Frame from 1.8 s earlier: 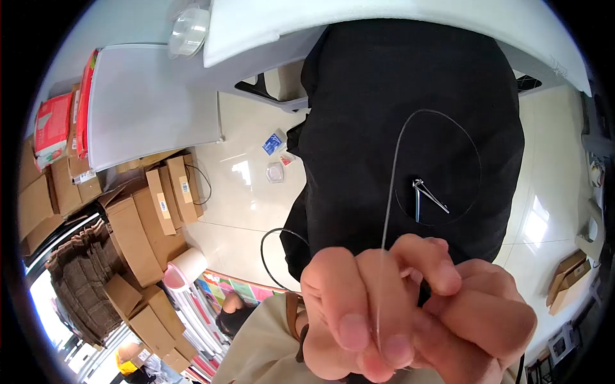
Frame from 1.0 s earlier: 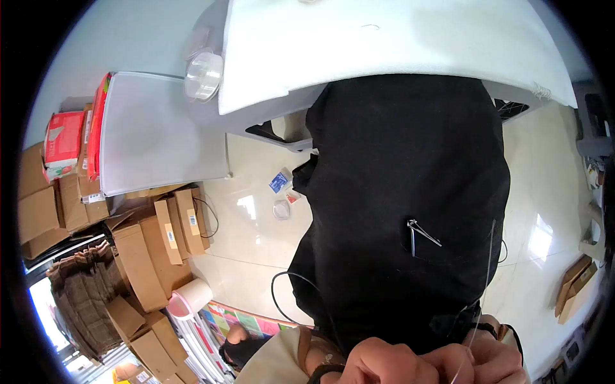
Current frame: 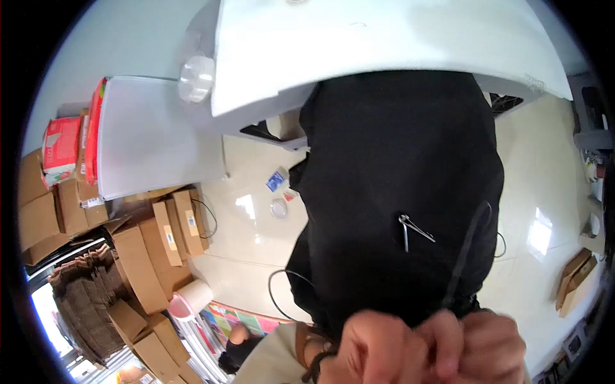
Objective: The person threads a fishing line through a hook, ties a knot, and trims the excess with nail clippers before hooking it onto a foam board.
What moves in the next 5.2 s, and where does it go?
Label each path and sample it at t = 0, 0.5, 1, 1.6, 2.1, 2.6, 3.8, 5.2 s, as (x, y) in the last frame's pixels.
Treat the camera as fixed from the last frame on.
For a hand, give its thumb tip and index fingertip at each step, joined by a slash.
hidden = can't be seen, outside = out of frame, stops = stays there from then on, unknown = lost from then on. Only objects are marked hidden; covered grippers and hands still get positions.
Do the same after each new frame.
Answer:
clear fishing line: (485, 203) (439, 182) (472, 252) (477, 240) (476, 244) (480, 250) (370, 148) (395, 138)
small metal fishing hook: hidden hidden hidden hidden hidden hidden (455, 310) (425, 269)
left hand: outside (380, 370)/(379, 352) outside outside outside outside (318, 302)/(311, 252) (392, 306)/(397, 259)
right hand: (387, 378)/(397, 383) outside outside outside outside outside (429, 320)/(443, 305) (425, 281)/(429, 278)

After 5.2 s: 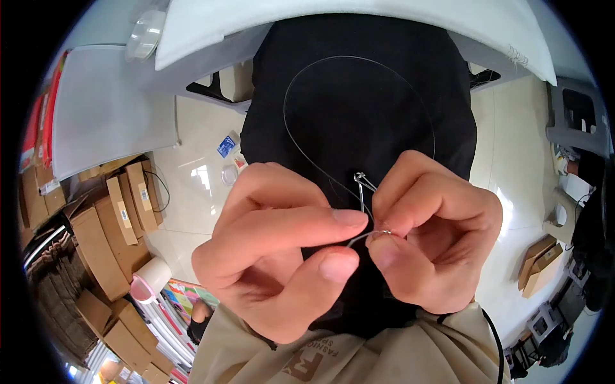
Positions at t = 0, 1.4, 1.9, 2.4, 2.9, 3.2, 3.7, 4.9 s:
clear fishing line: (346, 57) (353, 71) (350, 75) (312, 77) (344, 35) (344, 33) (434, 103) (342, 58)
small metal fishing hook: (386, 232) hidden (354, 254) (396, 255) (395, 253) (398, 246) (383, 242) (381, 232)
left hand: (342, 282)/(346, 213) (351, 275)/(343, 243) (303, 192)/(310, 182) (342, 246)/(369, 221) (331, 245)/(351, 230) (328, 224)/(348, 206) (335, 252)/(352, 211) (326, 240)/(322, 209)
right hand: (386, 248)/(393, 245) (344, 260)/(370, 250) (354, 262)/(365, 248) (380, 277)/(393, 261) (384, 275)/(389, 261) (390, 263)/(390, 255) (379, 254)/(381, 248) (378, 242)/(386, 235)

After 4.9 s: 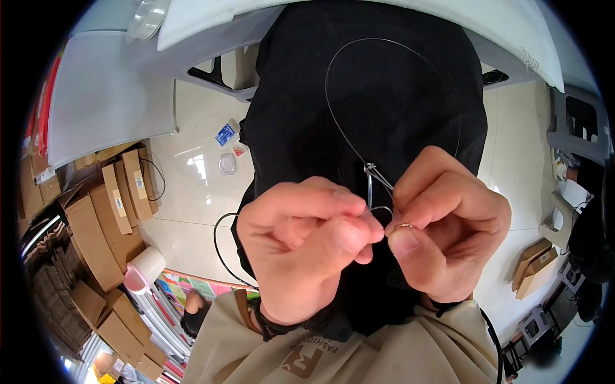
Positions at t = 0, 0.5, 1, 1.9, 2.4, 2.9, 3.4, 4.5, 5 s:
clear fishing line: (375, 38) (377, 44) (363, 50) (359, 49) (360, 49) (367, 55) (371, 62) (376, 58) (379, 56)
small metal fishing hook: (404, 226) (385, 247) (386, 241) (392, 235) (390, 241) (378, 266) (373, 266) (391, 246) (383, 243)
left hand: (349, 233)/(347, 199) (377, 236)/(362, 213) (350, 211)/(351, 182) (347, 231)/(364, 216) (324, 202)/(354, 195) (335, 209)/(359, 200) (340, 218)/(364, 208) (351, 217)/(371, 193) (350, 204)/(363, 188)
right hand: (400, 237)/(408, 229) (381, 252)/(389, 241) (378, 249)/(390, 235) (385, 240)/(396, 227) (385, 244)/(398, 229) (366, 251)/(390, 240) (367, 250)/(388, 238) (384, 231)/(409, 222) (381, 229)/(406, 226)

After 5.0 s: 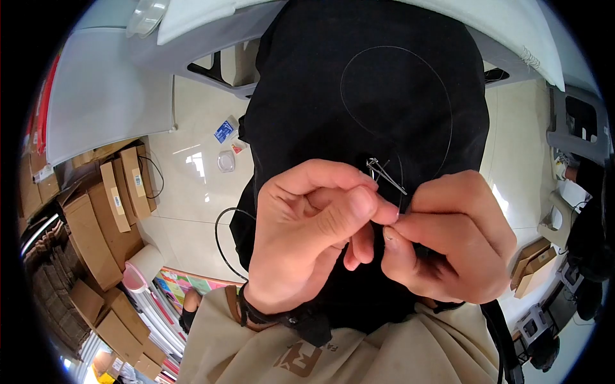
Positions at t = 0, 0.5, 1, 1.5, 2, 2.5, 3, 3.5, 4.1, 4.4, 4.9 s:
clear fishing line: (382, 46) (381, 42) (382, 41) (394, 42) (394, 41) (392, 41) (392, 42) (396, 49) (393, 46) (398, 42) (395, 55)
small metal fishing hook: (387, 236) (374, 229) (370, 240) (365, 238) (369, 230) (367, 233) (367, 240) (378, 252) (371, 240) (376, 242) (409, 252)
left hand: (354, 195)/(366, 179) (348, 187)/(366, 179) (381, 205)/(372, 171) (382, 203)/(379, 175) (377, 191)/(367, 192) (385, 199)/(377, 203) (380, 215)/(373, 209) (399, 233)/(390, 220) (383, 225)/(386, 205) (377, 217)/(372, 205) (369, 254)/(373, 235)
right hand: (384, 222)/(411, 218) (376, 216)/(402, 212) (375, 225)/(394, 223) (373, 222)/(389, 220) (372, 215)/(396, 209) (376, 212)/(391, 213) (377, 223)/(391, 220) (377, 234)/(396, 223) (379, 224)/(395, 218) (378, 230)/(397, 221) (401, 254)/(415, 237)

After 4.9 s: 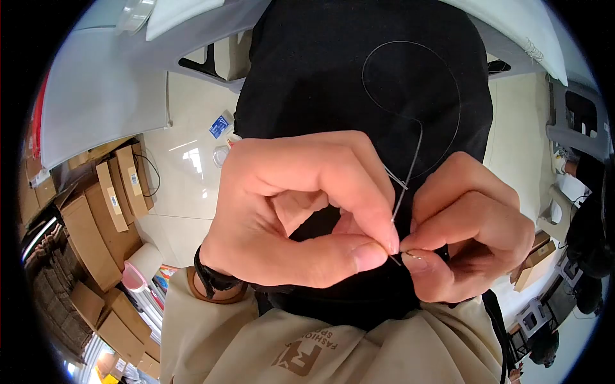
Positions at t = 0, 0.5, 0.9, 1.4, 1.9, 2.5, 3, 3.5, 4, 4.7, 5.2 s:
clear fishing line: (398, 41) (403, 42) (401, 41) (399, 46) (395, 48) (381, 36) (379, 35) (384, 38) (381, 37) stops
small metal fishing hook: (413, 254) (435, 246) (449, 238) (449, 222) (437, 215) (384, 222) (382, 222) (368, 228) (362, 233) stops
left hand: (370, 260)/(375, 239) (374, 233)/(391, 218) (385, 241)/(396, 224) (385, 236)/(391, 216) (359, 175)/(374, 177) (369, 193)/(371, 177) (356, 176)/(365, 147) (366, 185)/(369, 169) (362, 199)/(360, 195) (372, 216)/(369, 192) (363, 214)/(365, 220)
right hand: (404, 257)/(419, 238) (434, 263)/(431, 253) (451, 253)/(430, 251) (444, 234)/(433, 239) (431, 229)/(429, 228) (381, 212)/(408, 205) (379, 209)/(406, 202) (375, 214)/(397, 209) (372, 213)/(387, 214) (369, 222)/(389, 222) (366, 220)/(389, 218)

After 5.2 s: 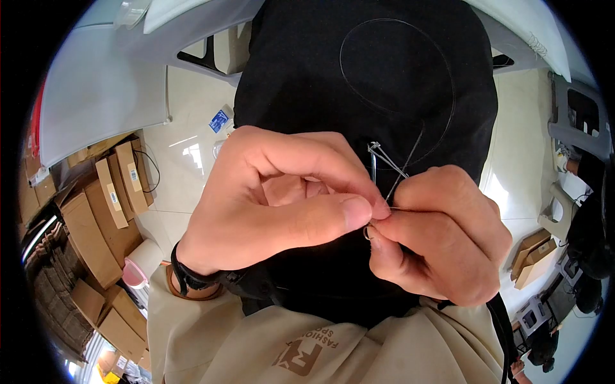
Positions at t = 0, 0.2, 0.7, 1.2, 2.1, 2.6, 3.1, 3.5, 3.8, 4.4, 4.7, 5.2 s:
clear fishing line: (382, 18) (384, 20) (382, 20) (387, 25) (387, 23) (390, 31) (385, 37) (381, 34) (375, 35) (377, 32) stops
small metal fishing hook: (366, 232) (366, 231) (365, 228) (368, 226) (365, 242) (398, 275) (434, 241) (398, 239) (368, 233) (373, 233) (369, 238) (390, 239)
left hand: (370, 206)/(370, 214) (365, 228)/(372, 208) (366, 210)/(368, 172) (373, 190)/(359, 173) (360, 232)/(368, 214) (370, 254)/(372, 232) (355, 231)/(371, 216) (378, 198)/(374, 189) (366, 193)/(365, 188) (360, 221)/(367, 202) (362, 228)/(365, 212) (370, 230)/(378, 211)
right hand: (371, 213)/(396, 211) (369, 211)/(398, 209) (369, 210)/(397, 208) (374, 206)/(397, 207) (368, 223)/(390, 218) (393, 277)/(395, 266) (427, 262)/(429, 253) (399, 240)/(409, 225) (370, 225)/(391, 213) (375, 226)/(392, 211) (372, 232)/(384, 219) (392, 241)/(398, 226)

